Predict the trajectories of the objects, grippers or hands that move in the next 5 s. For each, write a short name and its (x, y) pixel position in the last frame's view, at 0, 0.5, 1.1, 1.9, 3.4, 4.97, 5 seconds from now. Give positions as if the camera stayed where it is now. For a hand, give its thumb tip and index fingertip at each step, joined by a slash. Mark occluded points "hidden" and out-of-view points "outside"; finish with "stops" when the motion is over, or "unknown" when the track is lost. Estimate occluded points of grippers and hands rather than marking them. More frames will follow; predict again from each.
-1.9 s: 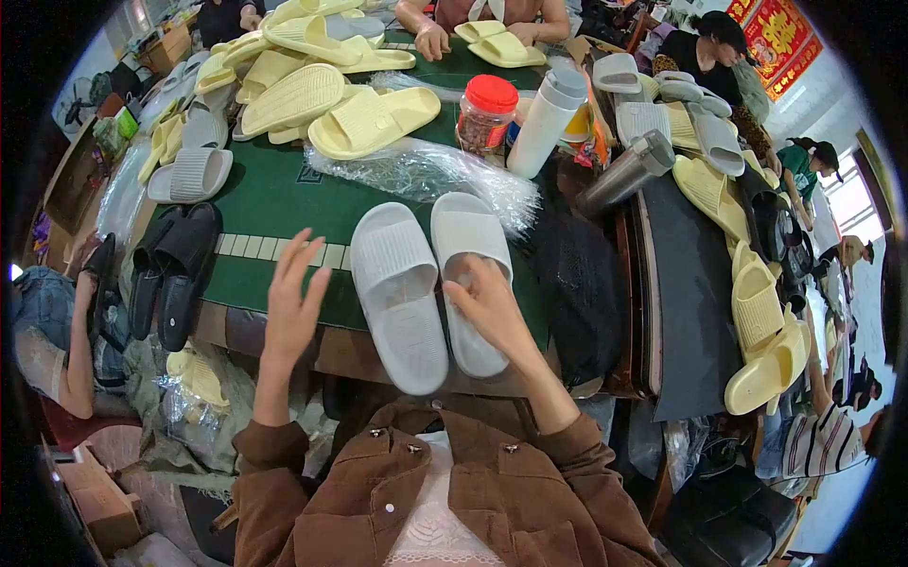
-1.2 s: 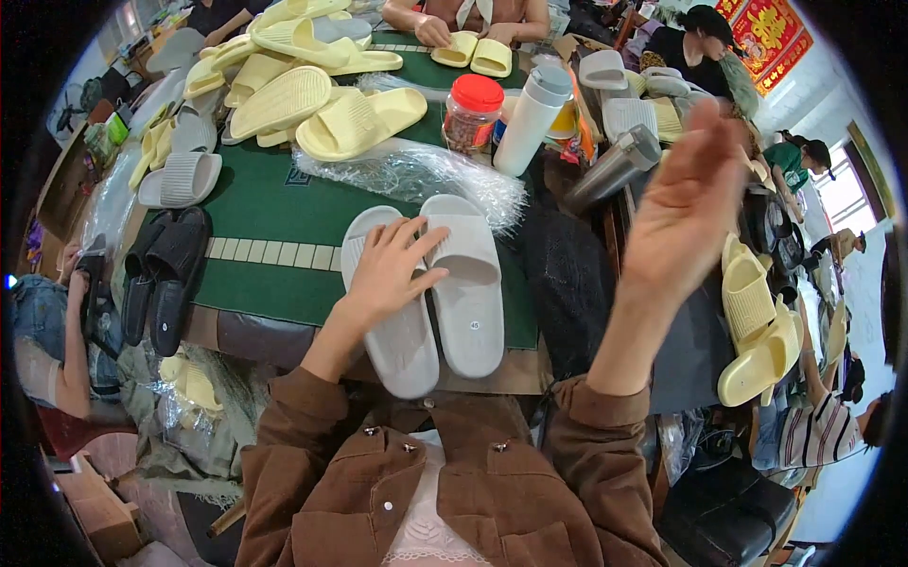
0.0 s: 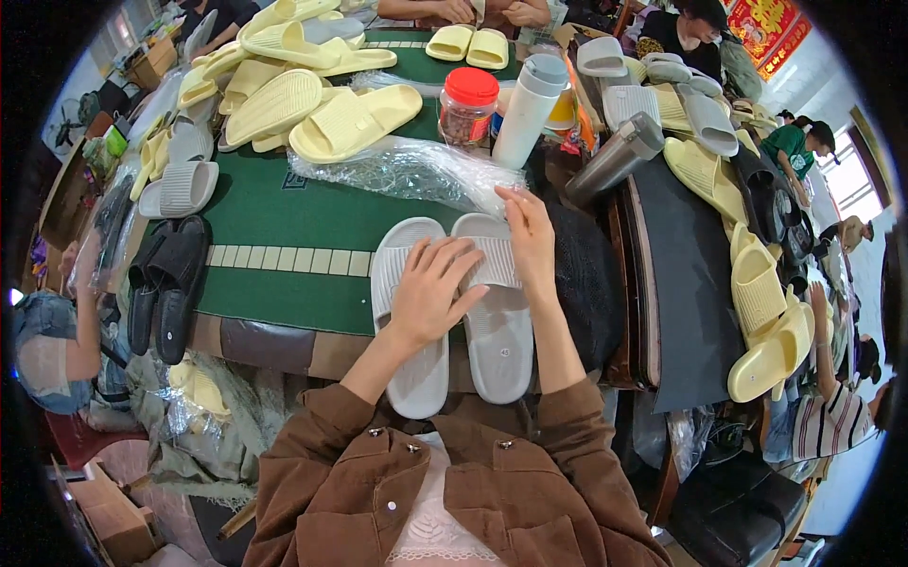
thin clear plastic tie: (499, 200) (462, 263) (535, 266) (470, 327) (469, 304) (430, 224) (431, 223)
left hand: (480, 289)/(477, 253) (452, 273)/(457, 258) (447, 276)/(452, 263) (417, 366)/(425, 350) (478, 330)/(442, 300) (477, 316)/(447, 308) (477, 316)/(448, 307)
right hand: (509, 205)/(501, 192) (486, 270)/(468, 248) (632, 271)/(625, 241) (513, 323)/(510, 312) (466, 272)/(468, 251) (434, 216)/(427, 209) (435, 218)/(428, 214)

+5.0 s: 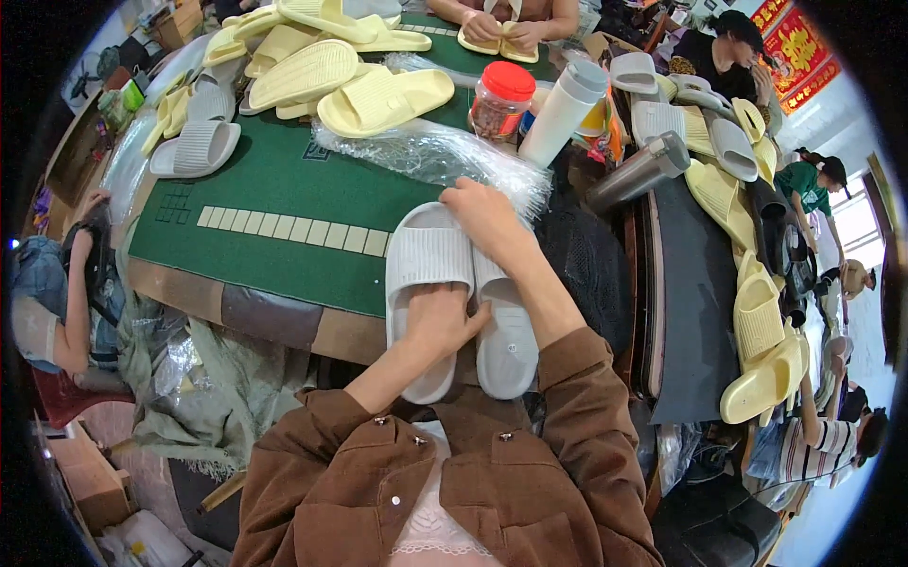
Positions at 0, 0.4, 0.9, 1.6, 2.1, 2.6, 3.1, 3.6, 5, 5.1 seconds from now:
thin clear plastic tie: (451, 210) (462, 203) (478, 191) (472, 195) (481, 195) (484, 195) (486, 194) (483, 193) (476, 189) (472, 189)
left hand: (487, 308)/(457, 296) (476, 317)/(455, 296) (473, 193)/(469, 188) (465, 196)/(463, 194) (471, 202)/(471, 197) (473, 203)/(473, 199) (471, 203)/(474, 198) (472, 203)/(475, 198) (458, 195)/(463, 191) (452, 189)/(458, 185)
right hand: (456, 206)/(449, 201) (467, 197)/(462, 191) (483, 199)/(478, 193) (480, 199)/(478, 191) (487, 194)/(485, 189) (491, 194)/(488, 190) (495, 192)/(492, 188) (493, 192)/(485, 187) stops

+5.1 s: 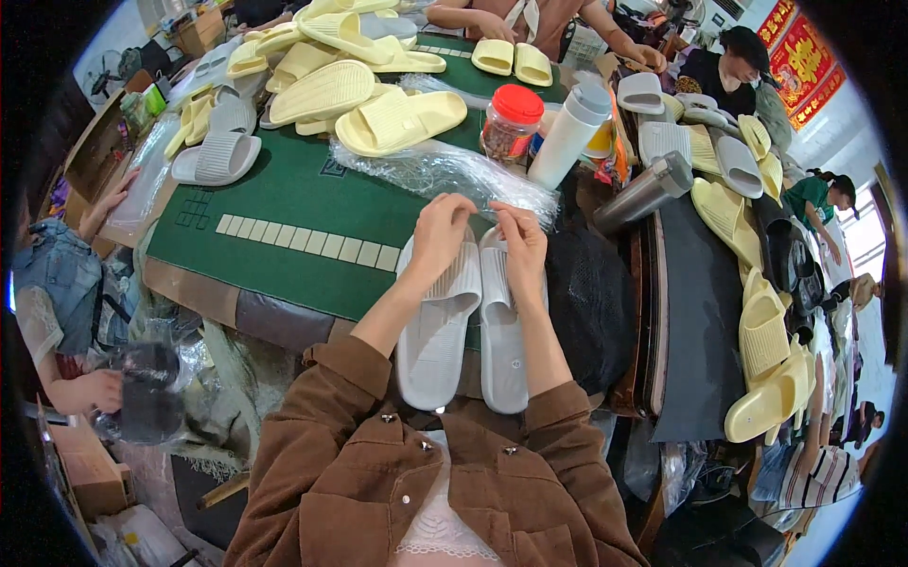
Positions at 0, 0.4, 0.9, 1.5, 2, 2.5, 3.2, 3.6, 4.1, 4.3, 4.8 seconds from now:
light gray slide slipper: (436, 312) (436, 312) (436, 312) (436, 312) (436, 312) (436, 312) (436, 312) (436, 312) (435, 309) (382, 291) (220, 235)
light gray slide slipper: (504, 320) (504, 320) (504, 320) (504, 320) (504, 320) (504, 320) (504, 320) (504, 320) (511, 316) (454, 306) (268, 240)
pale yellow slide slipper: (765, 401) (765, 401) (765, 401) (765, 401) (774, 394) (722, 325) (676, 316) (675, 319) (675, 318) (677, 321) (694, 345)
pale yellow slide slipper: (797, 391) (797, 391) (797, 391) (797, 391) (795, 395) (769, 354) (723, 311) (727, 287) (717, 277) (719, 282) (725, 325)
left hand: (465, 209)/(470, 206) (458, 205)/(464, 201) (439, 186)/(448, 184) (444, 186)/(455, 190) (452, 193)/(460, 198) (452, 195)/(460, 200) (448, 193)/(457, 193) (450, 346)/(461, 329) (479, 343)/(487, 312) (425, 313)/(424, 297) (238, 238)/(240, 228)
right hand: (501, 214)/(493, 207) (520, 207)/(503, 203) (553, 210)/(535, 209) (723, 306)/(709, 286) (767, 393)/(772, 387) (739, 334)/(733, 338) (724, 329)/(730, 317) (725, 317)/(720, 295) (702, 301)/(703, 295) (709, 305)/(710, 300) (726, 349)/(729, 346)

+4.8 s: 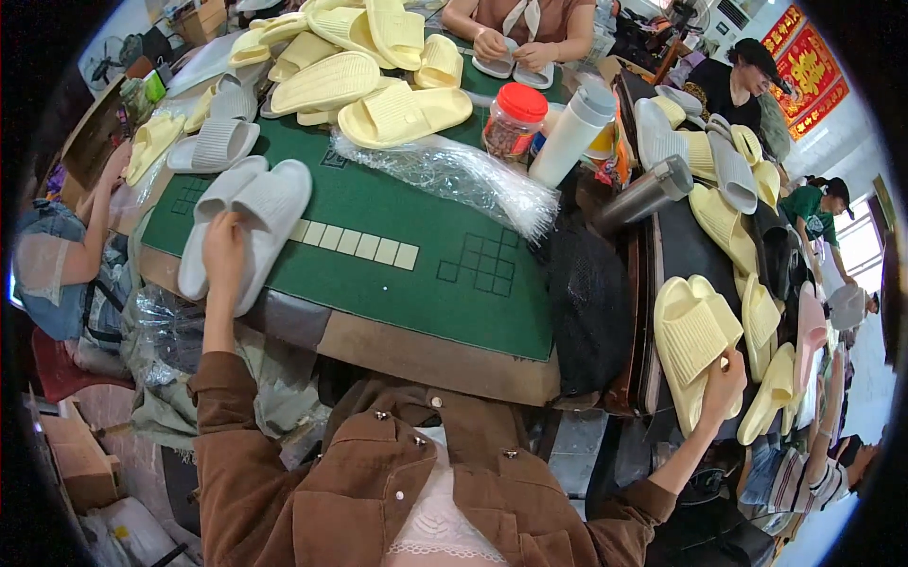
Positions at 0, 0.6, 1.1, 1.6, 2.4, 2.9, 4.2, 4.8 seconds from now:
light gray slide slipper: (217, 224) (158, 245) stops
light gray slide slipper: (265, 231) (191, 242) stops
pale yellow slide slipper: (688, 347) (680, 352) (569, 318) (418, 306) (408, 298) (432, 303) stops
pale yellow slide slipper: (719, 329) (717, 324) (615, 267) (480, 284) (503, 314) stops
thin clear plastic tie: hidden hidden hidden hidden hidden hidden (534, 213) (526, 264)
left hand: (234, 228)/(237, 218) (177, 245)/(173, 231) (272, 230)/(266, 201) (365, 263)/(368, 235) (393, 276)/(394, 246) (420, 277)/(425, 250) (418, 277)/(424, 250) (437, 290)/(449, 259)
right hand: (719, 353)/(722, 349) (714, 358)/(718, 337) (625, 303)/(629, 268) (475, 271)/(485, 245) (536, 290)/(523, 277) (656, 196)/(648, 164) (539, 231)/(553, 213) (517, 272)/(508, 262)

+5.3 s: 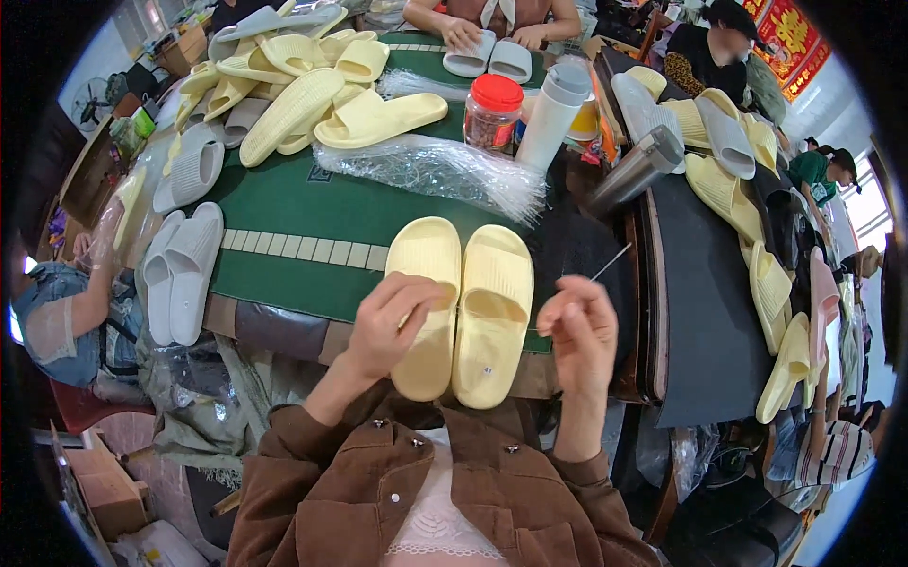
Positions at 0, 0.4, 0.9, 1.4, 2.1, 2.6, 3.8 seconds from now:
thin clear plastic tie: (546, 293) (518, 359) (465, 322) (464, 314) (466, 309) (471, 232) (453, 221)
left hand: (429, 304)/(436, 293) (417, 363)/(426, 350) (425, 344)/(422, 308) (471, 338)/(438, 288) (472, 310)/(446, 296) (479, 307)/(451, 294) (452, 290)/(451, 265)
right hand: (565, 305)/(561, 281) (567, 318)/(561, 312) (505, 342)/(502, 325) (469, 313)/(473, 302) (481, 322)/(483, 304) (481, 219)/(488, 203) (463, 216)/(459, 212)

